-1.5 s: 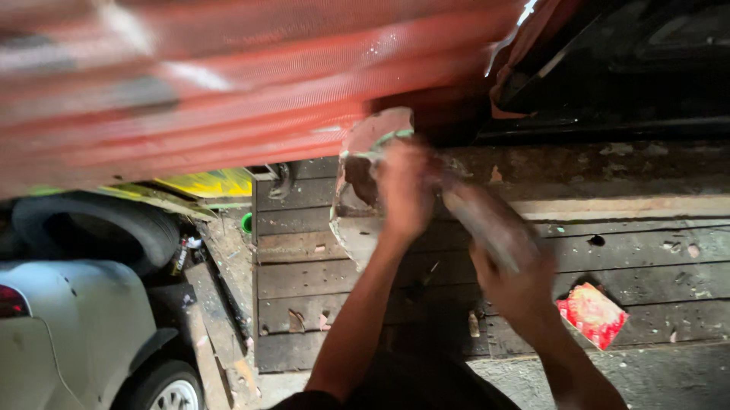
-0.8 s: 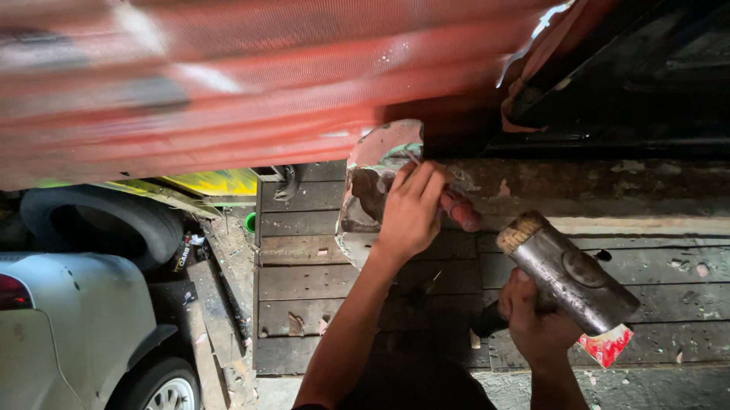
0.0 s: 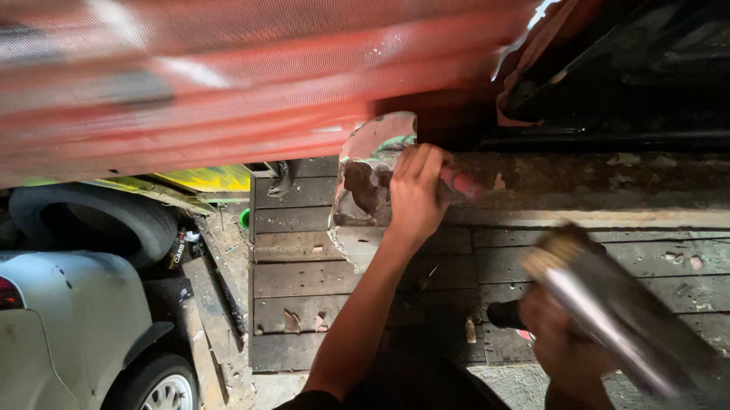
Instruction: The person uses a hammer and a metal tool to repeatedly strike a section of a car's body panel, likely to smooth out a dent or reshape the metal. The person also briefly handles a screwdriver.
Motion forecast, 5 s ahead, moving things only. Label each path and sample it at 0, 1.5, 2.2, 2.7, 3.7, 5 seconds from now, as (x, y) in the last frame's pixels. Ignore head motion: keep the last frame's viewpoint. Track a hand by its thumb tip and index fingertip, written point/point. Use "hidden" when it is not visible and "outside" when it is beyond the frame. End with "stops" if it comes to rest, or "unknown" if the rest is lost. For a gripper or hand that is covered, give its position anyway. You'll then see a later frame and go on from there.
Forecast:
metal mallet with black handle: (605, 313) (657, 321) (540, 262) (581, 315) (572, 329) (528, 370)
red-handled screwdriver: (447, 175) (448, 175) (461, 185) (452, 198) (419, 185) (425, 200)
left hand: (438, 180)/(445, 164) (443, 183)/(448, 162) (449, 200)/(452, 170) (442, 211)/(449, 182) (409, 185)/(422, 169) (411, 200)/(421, 178)
right hand: (544, 300)/(558, 287) (636, 304)/(600, 305) (527, 277)/(540, 263) (537, 301)/(550, 298) (525, 319)/(523, 325) (478, 319)/(486, 283)

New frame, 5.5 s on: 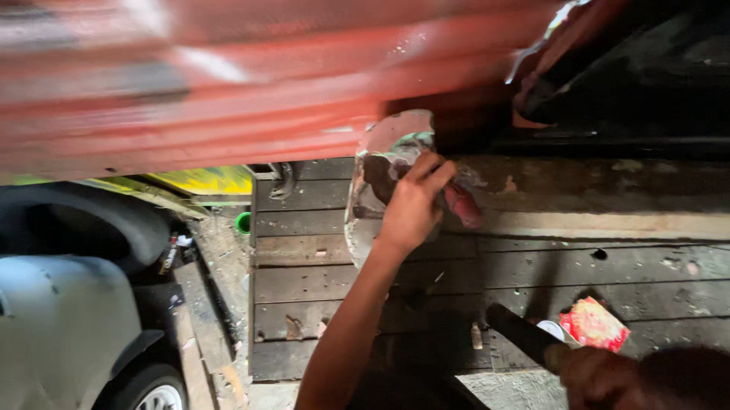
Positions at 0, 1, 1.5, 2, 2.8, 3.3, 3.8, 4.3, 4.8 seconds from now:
metal mallet with black handle: (605, 370) (639, 369) (599, 323) (515, 292) (566, 327) (505, 301) (604, 377) (624, 386) (563, 362)
left hand: (433, 199)/(453, 167) (430, 202)/(448, 181) (437, 204)/(455, 179) (435, 210)/(457, 192) (434, 193)/(452, 170) (433, 182)/(454, 161) (425, 192)/(446, 165) (428, 191)/(445, 168) (434, 196)/(453, 175)
right hand: (569, 358)/(586, 347) (578, 351)/(588, 344) (547, 316)/(563, 311) (490, 299)/(496, 303) (526, 325)/(524, 317) (479, 286)/(489, 278) (514, 334)/(511, 330) (521, 326)/(522, 313) (512, 322)/(515, 298)

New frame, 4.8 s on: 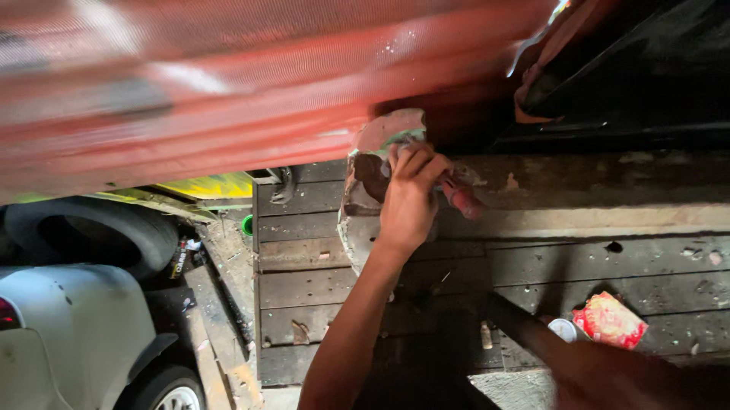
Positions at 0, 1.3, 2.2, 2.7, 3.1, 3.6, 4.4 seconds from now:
metal mallet with black handle: (542, 336) (562, 354) (480, 296) (466, 314) (475, 330) (482, 337) hidden
red-handled screwdriver: (446, 184) (431, 226) (423, 238) (406, 247) (403, 247) (407, 240) (407, 240)
left hand: (431, 190)/(446, 170) (420, 225)/(432, 214) (421, 235)/(430, 221) (403, 269)/(417, 225) (395, 269)/(405, 234) (405, 292)/(405, 273) (342, 260)/(314, 242)
right hand: (502, 303)/(503, 282) (505, 347)/(511, 351) (461, 275)/(474, 264) (446, 301)/(459, 289) (451, 309)/(460, 290) (449, 285)/(459, 264) (436, 222)/(435, 186)

